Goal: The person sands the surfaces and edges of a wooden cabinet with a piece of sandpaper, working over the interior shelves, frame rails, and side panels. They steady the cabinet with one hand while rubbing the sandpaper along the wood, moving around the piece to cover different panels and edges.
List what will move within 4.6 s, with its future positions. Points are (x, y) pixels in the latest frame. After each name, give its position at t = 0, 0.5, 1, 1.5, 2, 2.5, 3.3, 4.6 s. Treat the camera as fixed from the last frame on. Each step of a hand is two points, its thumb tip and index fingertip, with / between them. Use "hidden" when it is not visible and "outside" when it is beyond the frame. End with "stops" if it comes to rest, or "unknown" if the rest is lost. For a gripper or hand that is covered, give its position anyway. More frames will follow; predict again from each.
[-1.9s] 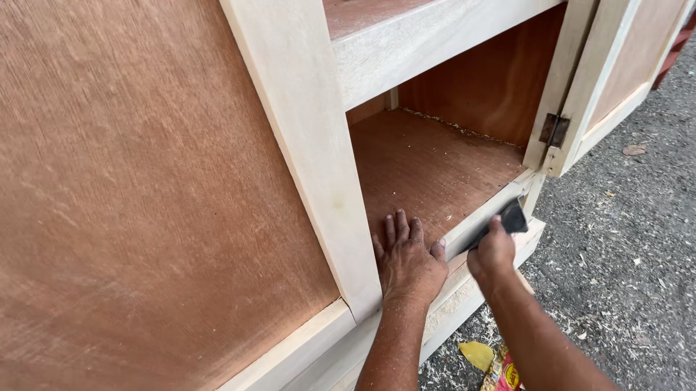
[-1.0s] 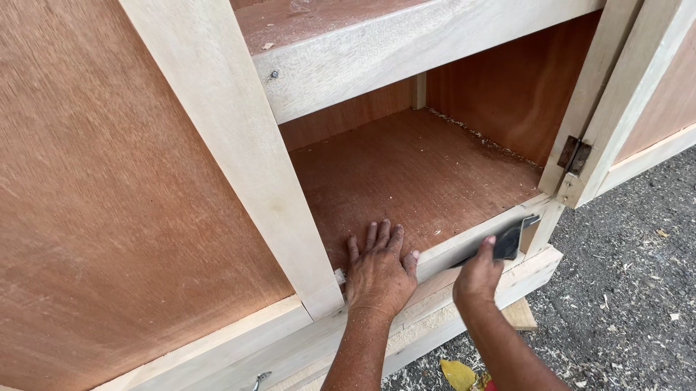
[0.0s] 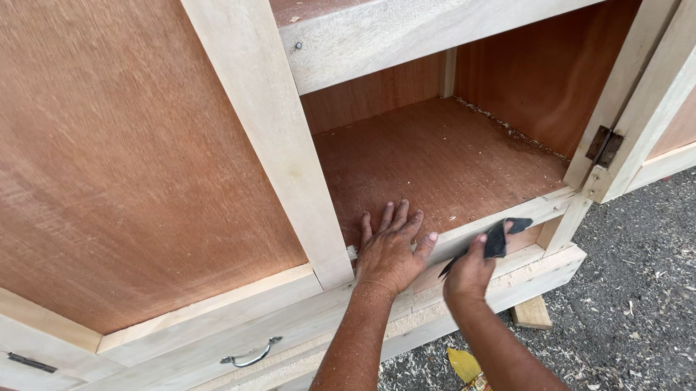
dark gray sandpaper sheet: (495, 240) (508, 249) (446, 260) (432, 278) (475, 283) (501, 284) (542, 268) (575, 225)
left hand: (435, 234)/(418, 213) (447, 227)/(442, 212) (454, 232)/(443, 218) (454, 230)/(445, 219) (458, 234)/(445, 217) (464, 231)/(448, 209) (497, 239)/(477, 201) (507, 229)/(490, 194)
right hand: (486, 238)/(497, 230) (496, 244)/(484, 239) (410, 284)/(415, 269) (391, 312)/(411, 281) (455, 300)/(460, 259) (469, 301)/(476, 272) (512, 275)/(529, 257) (549, 254)/(576, 221)

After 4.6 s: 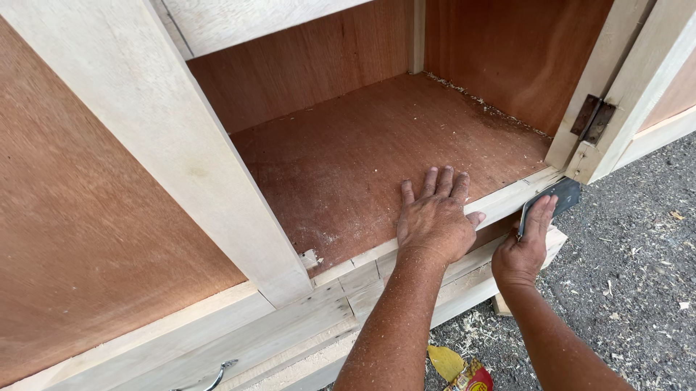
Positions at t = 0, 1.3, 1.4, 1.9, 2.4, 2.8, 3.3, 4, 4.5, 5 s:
dark gray sandpaper sheet: (550, 203) (541, 248) (545, 242) (572, 204) (578, 213) (556, 215) (555, 245) (567, 234) (521, 268) (518, 282)
left hand: (482, 213)/(462, 175) (486, 210)/(463, 168) (499, 205)/(466, 161) (501, 208)/(470, 165) stops
right hand: (524, 235)/(551, 199) (517, 259)/(519, 222) (521, 262)/(527, 234) (575, 187)/(564, 186) (581, 194)/(566, 199) (561, 203)/(550, 204) (531, 251)/(548, 229) (538, 233)/(556, 217) (493, 283)/(509, 258) (501, 294)/(512, 278)

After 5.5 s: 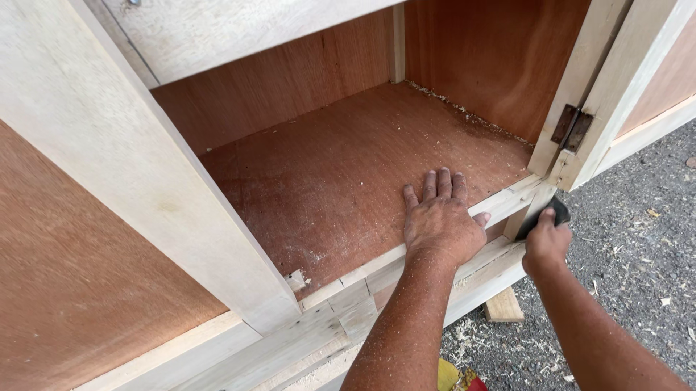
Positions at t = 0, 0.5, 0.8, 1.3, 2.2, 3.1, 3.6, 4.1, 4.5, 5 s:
dark gray sandpaper sheet: (548, 215) (544, 212) (531, 225) (528, 196) (470, 204) (442, 219) (424, 229) (433, 222) (458, 202) (459, 150)
left hand: (486, 216)/(457, 173) (485, 215)/(457, 174) (484, 215)/(454, 173) (481, 205)/(453, 175) (424, 175)/(413, 151) (361, 208)/(343, 183) (374, 218)/(354, 199) (402, 233)/(374, 206) (388, 220)/(359, 199) (444, 183)/(416, 177)
right hand: (554, 189)/(544, 189) (534, 207)/(530, 201) (523, 216)/(534, 205) (504, 203)/(527, 181) (458, 231)/(453, 200) (412, 254)/(408, 221) (410, 266)/(404, 223) (404, 268)/(408, 223) (442, 230)/(435, 203) (495, 139)/(473, 145)

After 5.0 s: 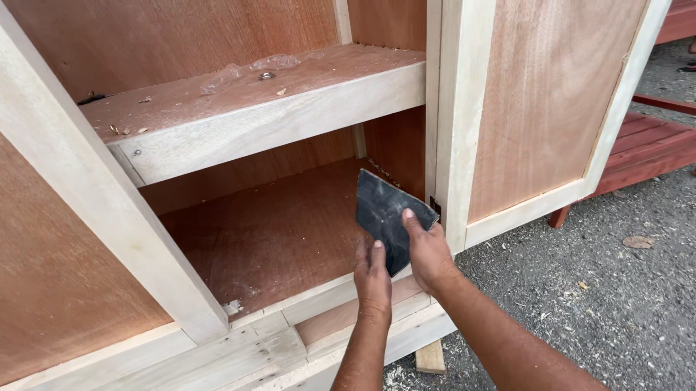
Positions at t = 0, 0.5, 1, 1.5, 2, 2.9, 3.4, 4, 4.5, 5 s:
dark gray sandpaper sheet: (389, 217) (353, 190) (412, 189) (422, 175) (432, 164) (398, 185) (392, 209) (380, 223) (372, 171) (402, 206)
left hand: (376, 242)/(364, 235) (339, 205)/(349, 203) (423, 202)/(409, 190) (430, 173)/(439, 169) (440, 177)/(447, 176) (407, 194)/(403, 189) (419, 218)/(365, 200) (367, 247)/(352, 250) (397, 193)/(389, 191) (409, 206)/(395, 197)
right hand: (408, 211)/(398, 215) (440, 175)/(419, 197) (456, 150)/(446, 180) (473, 150)/(462, 180) (485, 153)/(483, 187) (441, 151)/(434, 160) (404, 180)/(401, 178) (401, 173)/(379, 161) (431, 113)/(431, 64) (443, 116)/(447, 66)

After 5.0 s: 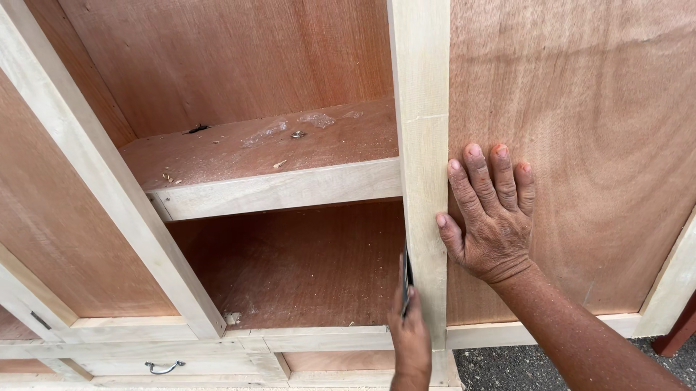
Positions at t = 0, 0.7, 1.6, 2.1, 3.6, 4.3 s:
dark gray sandpaper sheet: (406, 280) (424, 257) (381, 248) (378, 209) (392, 253) (380, 206)
left hand: (408, 284)/(407, 267) (427, 278)/(420, 252) (410, 278)/(382, 260) (416, 236)/(380, 214) (431, 254)/(401, 230) (429, 232)/(404, 203)
right hand: (440, 212)/(454, 162) (457, 210)/(478, 157) (433, 216)/(427, 173) (478, 195)/(454, 181) (450, 195)/(438, 188) (468, 188)/(449, 187)

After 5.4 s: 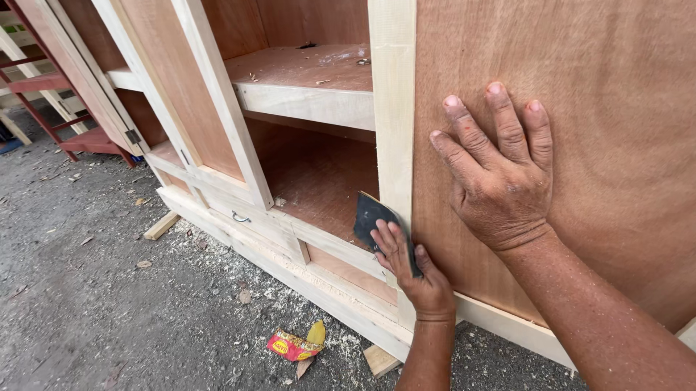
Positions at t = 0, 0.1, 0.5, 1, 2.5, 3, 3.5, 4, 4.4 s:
dark gray sandpaper sheet: (383, 228) (383, 226) (385, 230) (394, 270) (391, 288) (385, 280) (397, 279) (400, 278) (378, 266)
left hand: (413, 231)/(389, 205) (412, 235)/(385, 211) (421, 245)/(402, 220) (416, 278)/(390, 275) (403, 291)/(415, 289) (409, 290)/(420, 297) (405, 279)/(408, 282) (419, 275)/(390, 274) (401, 271)/(380, 259)
right hand: (450, 143)/(442, 139) (452, 144)/(444, 137) (460, 150)/(446, 140) (461, 151)/(448, 141) (468, 146)/(452, 141) (470, 148)/(452, 139) (484, 146)/(461, 139) (493, 150)/(465, 143) (482, 152)/(459, 142)

